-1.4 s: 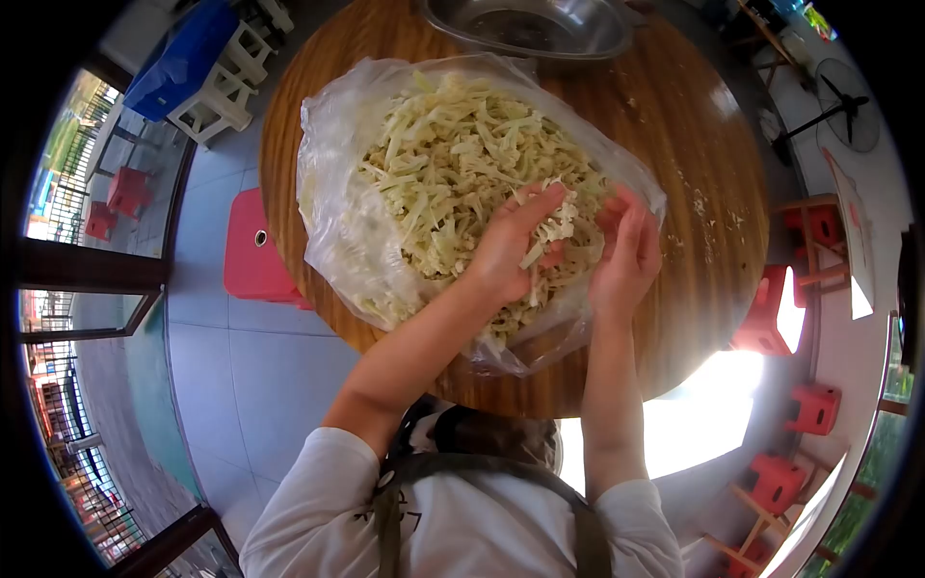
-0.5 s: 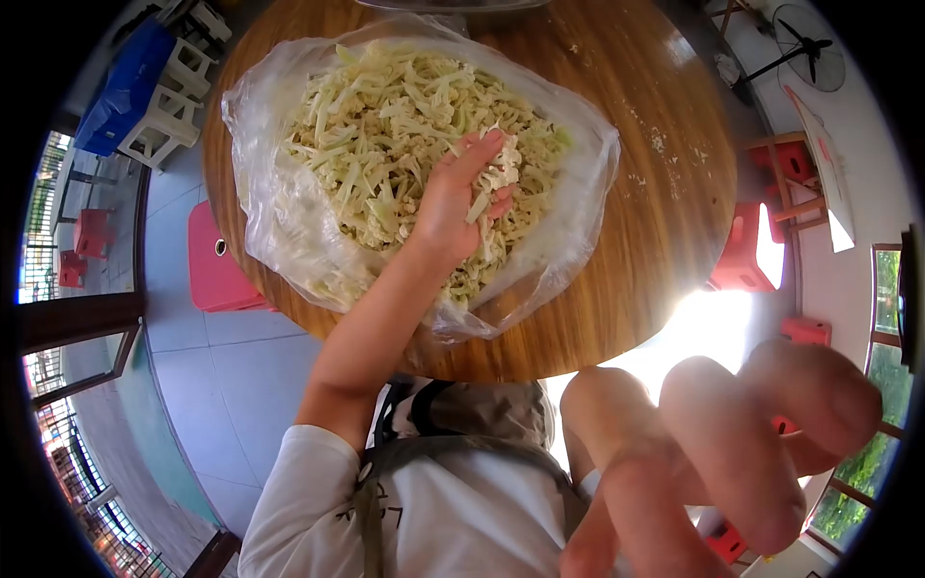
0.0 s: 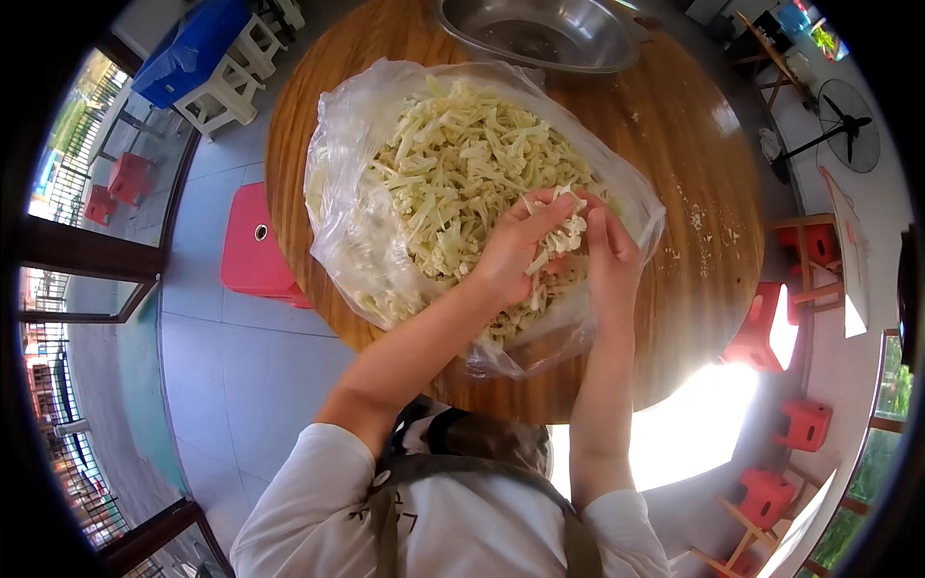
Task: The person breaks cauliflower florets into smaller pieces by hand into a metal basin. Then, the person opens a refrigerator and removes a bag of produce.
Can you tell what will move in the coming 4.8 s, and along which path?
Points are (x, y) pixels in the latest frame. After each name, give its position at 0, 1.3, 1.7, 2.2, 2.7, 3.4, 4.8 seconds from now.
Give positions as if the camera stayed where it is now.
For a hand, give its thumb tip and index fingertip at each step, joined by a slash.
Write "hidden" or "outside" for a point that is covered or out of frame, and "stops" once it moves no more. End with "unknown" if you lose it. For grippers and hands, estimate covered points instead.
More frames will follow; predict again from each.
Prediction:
handful of cauliflower florets: (559, 234) (557, 241) (545, 241) (555, 258) (552, 230) (566, 257) (564, 220)
left hand: (565, 198)/(567, 199) (552, 190)/(573, 212) (528, 180)/(568, 207) (539, 183)/(584, 215) (535, 191)/(564, 197) (574, 216)/(591, 221) (535, 182)/(579, 192)
right hand: (589, 213)/(589, 193) (574, 242)/(579, 218) (627, 219)/(638, 203) (581, 235)/(583, 224) (577, 231)/(584, 205) (588, 234)/(590, 216) (569, 240)/(579, 208)

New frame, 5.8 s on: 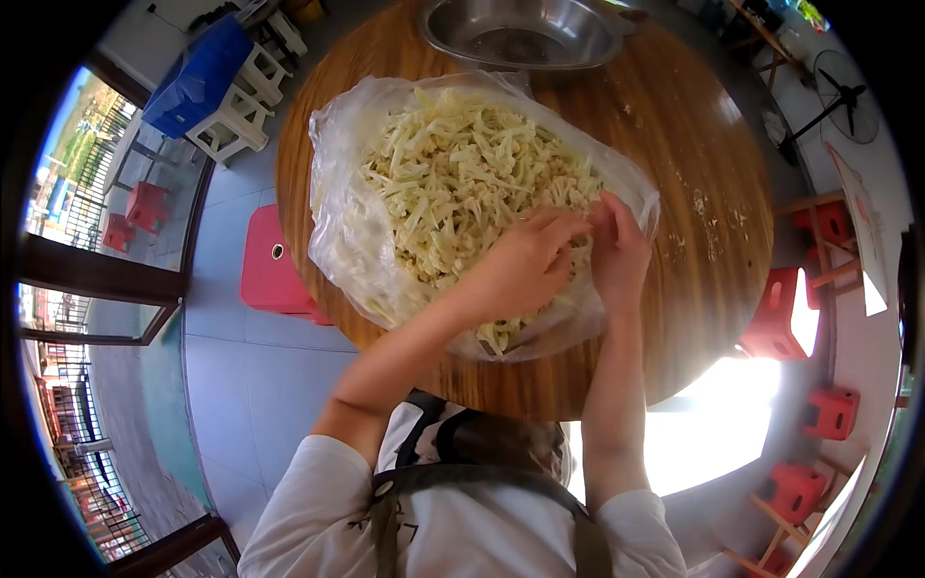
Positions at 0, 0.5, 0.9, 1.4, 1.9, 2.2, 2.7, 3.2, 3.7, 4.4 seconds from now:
clear plastic bag of cauliflower: (470, 207) (475, 202) (477, 207) (479, 200) (481, 211) (469, 225) (455, 240) (465, 238) (463, 237) (473, 223)
left hand: (569, 265)/(582, 229) (556, 291)/(585, 255) (560, 293)/(581, 263) (551, 279)/(564, 259) (574, 257)/(587, 226) (525, 331)/(542, 286) (413, 379)/(422, 372) (444, 414)/(482, 389) (448, 405)/(450, 396) (553, 317)/(565, 273)
right hand: (600, 213)/(603, 198) (619, 206)/(617, 199) (618, 207)/(616, 202) (614, 206)/(615, 201) (622, 208)/(623, 198) (553, 340)/(559, 315) (473, 419)/(458, 403) (547, 322)/(557, 316) (557, 349)/(561, 346) (598, 293)/(596, 288)

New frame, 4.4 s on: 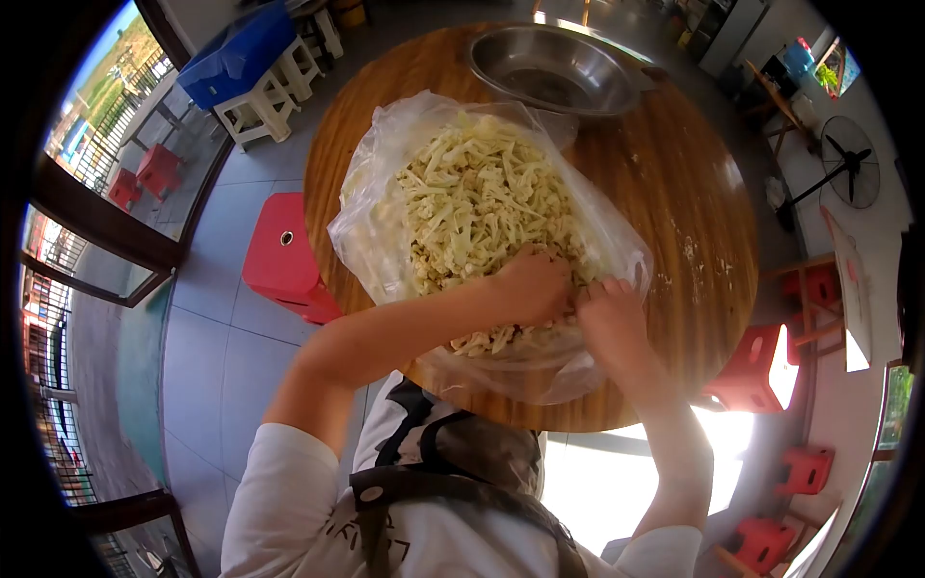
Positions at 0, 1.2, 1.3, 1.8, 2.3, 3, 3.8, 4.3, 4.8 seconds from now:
clear plastic bag of cauliflower: (487, 238) (484, 241) (484, 241) (484, 241) (484, 241) (479, 237) (485, 231) (514, 227) (663, 262)
handful of cauliflower florets: hidden hidden (568, 271) (548, 227) (548, 265) (538, 277) (551, 285) (559, 243) (635, 214)
left hand: (546, 332)/(562, 296) (554, 301)/(575, 275) (560, 280)/(577, 243) (543, 201)/(569, 205) (560, 258)/(560, 240) (554, 265)/(561, 257) (565, 278)/(570, 265) (584, 224)/(593, 219) (666, 186)/(680, 191)
right hand: (590, 315)/(589, 311) (587, 313)/(590, 300) (592, 301)/(594, 285) (566, 261)/(570, 242) (575, 255)/(579, 241) (586, 263)/(598, 252) (603, 299)/(612, 290) (677, 249)/(666, 239) (762, 264)/(755, 258)

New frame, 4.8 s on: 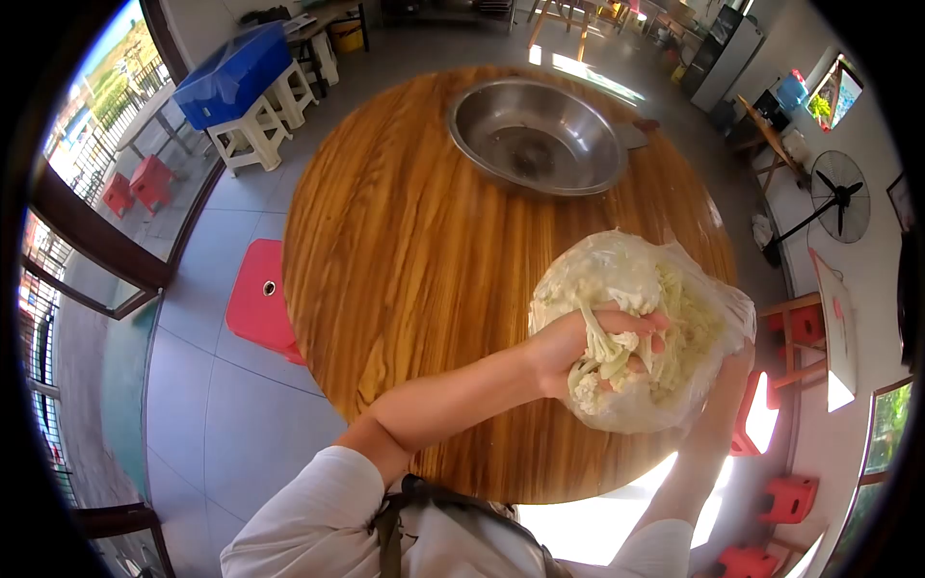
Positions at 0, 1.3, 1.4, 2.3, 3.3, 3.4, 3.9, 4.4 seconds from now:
clear plastic bag of cauliflower: (643, 329) (641, 366) (641, 366) (654, 357) (642, 332) stops
round metal basin: (536, 137) (457, 237) (428, 267) (424, 307) stops
handful of cauliflower florets: (610, 350) (345, 285) (365, 279) (380, 255) (417, 257) (415, 259) (423, 248) (418, 239)
left hand: (645, 325)/(659, 324) (349, 244)/(363, 235) (370, 238)/(386, 230) (380, 219)/(399, 219) (429, 197)/(445, 234) (428, 197)/(448, 235) (431, 211)/(451, 224) (412, 202)/(428, 213)
right hand: (742, 331)/(736, 325) (451, 340)/(443, 330) (434, 379)/(422, 368) (554, 342)/(556, 307) (449, 210)/(439, 206) (445, 218)/(436, 213) (479, 206)/(472, 207) (447, 204)/(457, 213)

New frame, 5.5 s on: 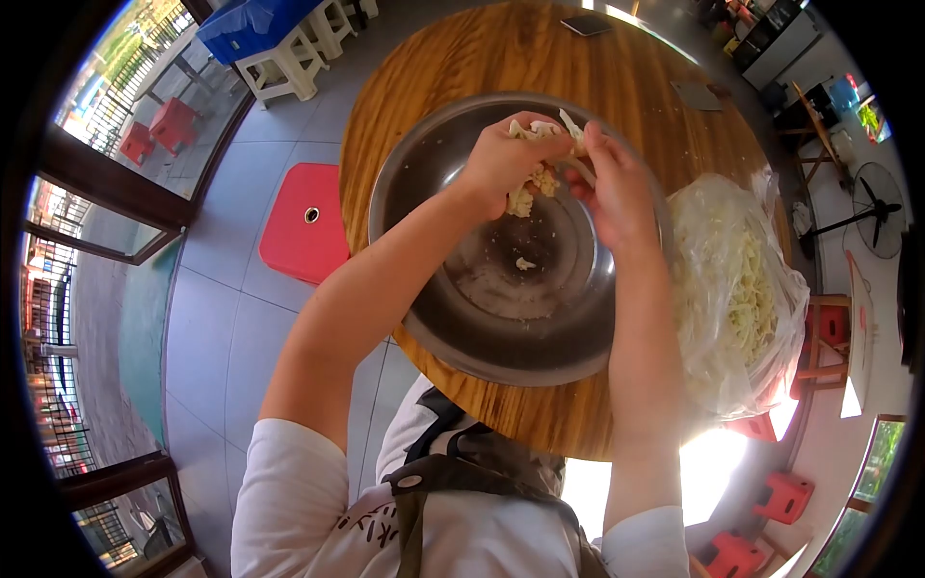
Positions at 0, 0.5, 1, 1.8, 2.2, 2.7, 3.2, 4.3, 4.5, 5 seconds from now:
handful of cauliflower florets: (532, 171) (524, 165) (523, 177) (524, 195) (523, 180) (525, 177) (506, 151) (534, 166) (540, 176) (524, 152)
left hand: (569, 133)/(561, 133) (539, 117)/(536, 122) (551, 126)/(551, 136) (571, 139)/(578, 166) (544, 116)/(558, 148) (544, 128)/(562, 134) (501, 103)/(522, 115) (553, 124)/(566, 145) (565, 123)/(575, 164) (530, 103)/(555, 124)
right hand: (595, 124)/(577, 145) (587, 126)/(580, 136) (572, 137)/(577, 139) (588, 135)/(567, 124) (587, 142)/(591, 132) (564, 150)/(555, 142) (518, 164)/(530, 125) (576, 139)/(571, 137) (587, 132)/(566, 141) (561, 141)/(561, 134)

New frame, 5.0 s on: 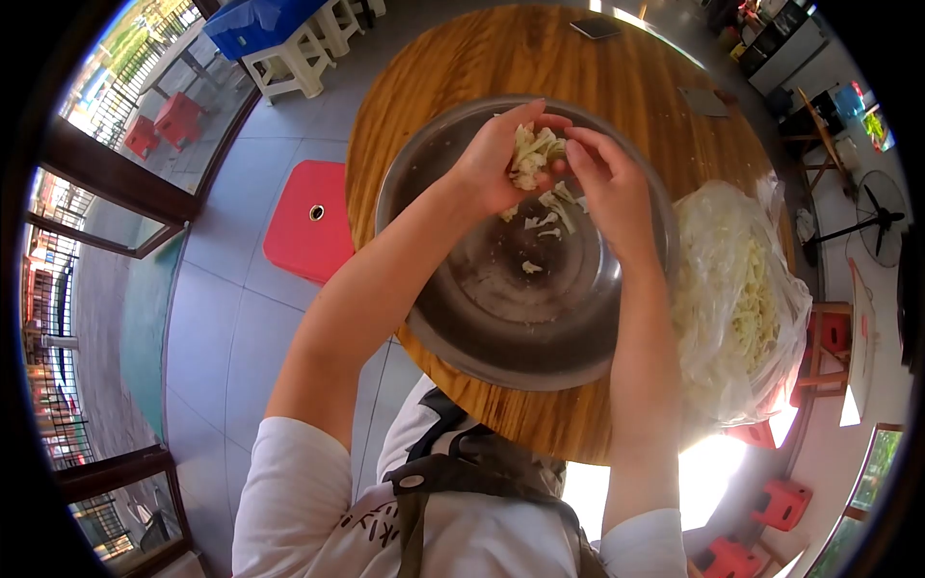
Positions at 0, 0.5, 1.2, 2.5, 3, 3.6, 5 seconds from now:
left hand: (540, 106)/(565, 128) (539, 112)/(564, 134) (545, 121)/(564, 135) (570, 155)/(566, 156) (549, 129)/(562, 151) (545, 133)/(559, 146) (556, 122)/(564, 147)
right hand: (571, 145)/(570, 138) (606, 143)/(605, 141) (581, 146)/(579, 137) (590, 137)/(593, 128) (597, 138)/(602, 136) (592, 141)/(593, 149) (554, 157)/(561, 150)

